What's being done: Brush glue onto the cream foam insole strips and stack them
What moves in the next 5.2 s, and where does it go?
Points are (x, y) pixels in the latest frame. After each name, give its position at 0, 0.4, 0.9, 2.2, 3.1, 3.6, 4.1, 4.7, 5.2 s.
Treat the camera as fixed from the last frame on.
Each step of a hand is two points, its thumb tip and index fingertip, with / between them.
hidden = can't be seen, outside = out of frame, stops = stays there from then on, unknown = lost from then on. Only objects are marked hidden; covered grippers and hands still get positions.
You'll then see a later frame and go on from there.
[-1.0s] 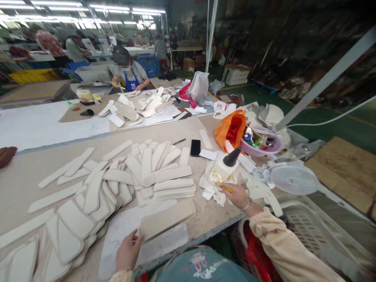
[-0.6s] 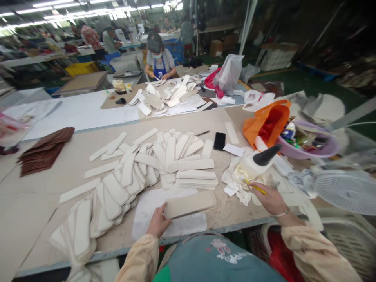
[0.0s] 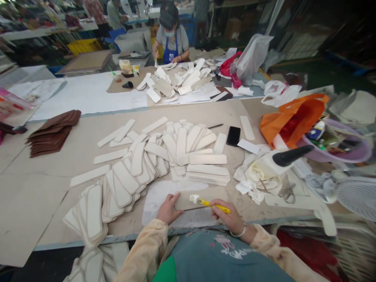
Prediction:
yellow glue brush: (210, 204) (193, 204) (209, 200) (212, 206) (217, 201) (196, 205) (219, 201) (243, 201) (269, 212)
left hand: (181, 212)/(180, 194) (182, 212)/(180, 194) (181, 210)/(180, 194) (180, 211)/(181, 194) (180, 209)/(181, 194) (181, 210)/(181, 195) (181, 209)/(181, 194) (180, 210)/(179, 193) (201, 171)/(201, 170)
right hand: (215, 208)/(211, 207) (196, 207)/(192, 206) (211, 203)/(208, 201) (215, 208)/(211, 207) (219, 206)/(215, 203) (200, 210)/(195, 207) (221, 205)/(217, 202) (245, 205)/(241, 200) (266, 219)/(261, 212)

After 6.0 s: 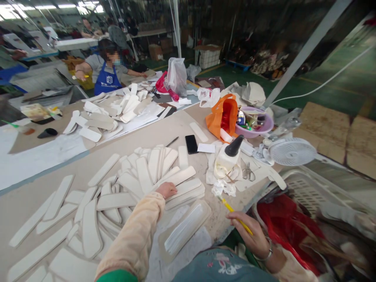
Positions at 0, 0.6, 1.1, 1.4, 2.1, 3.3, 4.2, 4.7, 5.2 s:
yellow glue brush: (235, 214) (237, 206) (224, 214) (214, 210) (202, 202) (203, 199) (206, 191) (189, 154) (184, 158)
beige backing strip: (185, 230) (185, 230) (185, 230) (185, 230) (185, 230) (185, 230) (184, 235) (194, 252) (193, 245)
cream foam insole strip: (184, 188) (178, 179) (204, 243) (196, 242) (186, 227) (184, 229) (184, 233) (190, 230) (186, 219)
left hand: (177, 193)/(177, 195) (169, 188)/(171, 188) (187, 261)/(189, 262) (173, 277)/(173, 277) (164, 254)/(158, 247) (165, 247)/(161, 243) (164, 257)/(160, 258) outside/(194, 258) (195, 267)/(196, 244)
right hand: (235, 222)/(229, 218) (237, 219)/(233, 214) (220, 225)/(227, 224) (212, 222)/(217, 220) (200, 209)/(203, 210) (202, 210)/(203, 208) (202, 207)/(207, 201) (190, 185)/(199, 162) (181, 193)/(193, 166)

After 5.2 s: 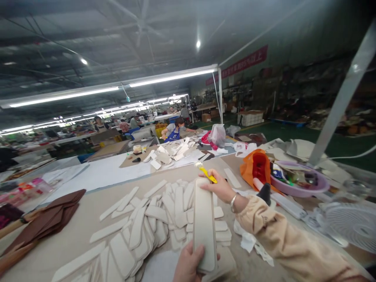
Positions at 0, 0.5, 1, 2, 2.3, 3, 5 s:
yellow glue brush: (206, 173) (204, 178) (205, 183) (185, 189) (162, 195) (139, 201) hidden
beige backing strip: (204, 224) (208, 227) (212, 235) (192, 246) (172, 251) (151, 251) hidden
cream foam insole strip: (204, 223) (208, 224) (210, 233) (195, 243) (178, 248) (159, 248) hidden
left hand: (203, 245)/(207, 242) (213, 257)/(216, 246) (222, 273)/(217, 246) (185, 254)/(191, 244) (161, 258)/(169, 248) (134, 249)/(144, 244) unknown
right hand: (202, 187)/(210, 179) (202, 191)/(209, 181) (204, 197)/(210, 187) (181, 200)/(190, 192) (159, 207)/(168, 198) (133, 211)/(145, 202) unknown

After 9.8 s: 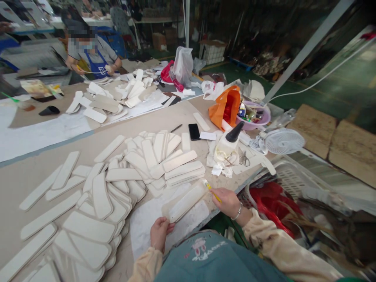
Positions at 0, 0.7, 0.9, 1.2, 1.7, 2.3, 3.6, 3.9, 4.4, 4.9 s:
yellow glue brush: (212, 190) (184, 213) (189, 208) (188, 209) (206, 195) (199, 208) (198, 208) (216, 192) (210, 195) (221, 192)
right hand: (213, 196)/(209, 192) (187, 215)/(182, 214) (192, 208)/(189, 207) (191, 211)/(187, 209) (208, 197)/(204, 196) (204, 211)/(199, 207) (201, 211)/(196, 209) (217, 194)/(213, 191) (214, 200)/(209, 197) (225, 198)/(219, 194)

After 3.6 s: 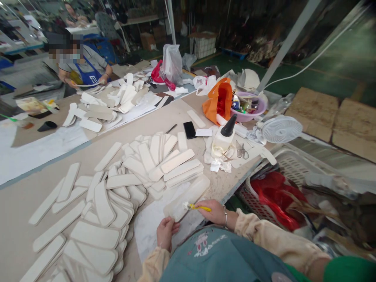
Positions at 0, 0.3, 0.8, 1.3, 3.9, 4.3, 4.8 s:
yellow glue brush: (197, 207) (214, 189) (208, 193) (218, 189) (243, 162) (229, 179) (217, 183)
cream foam insole strip: (182, 168) (182, 168) (182, 168) (182, 168) (201, 188) (211, 209) (198, 207)
left hand: (174, 219)/(172, 220) (175, 219)/(172, 220) (174, 219)/(172, 221) (172, 221)/(172, 224) (188, 198)/(193, 196) (198, 224)/(203, 223) (179, 227)/(175, 227)
right hand: (200, 210)/(195, 208) (215, 191)/(211, 188) (212, 198)/(207, 194) (223, 195)/(216, 191) (241, 171)/(240, 169) (228, 187)/(231, 184) (215, 192)/(219, 191)

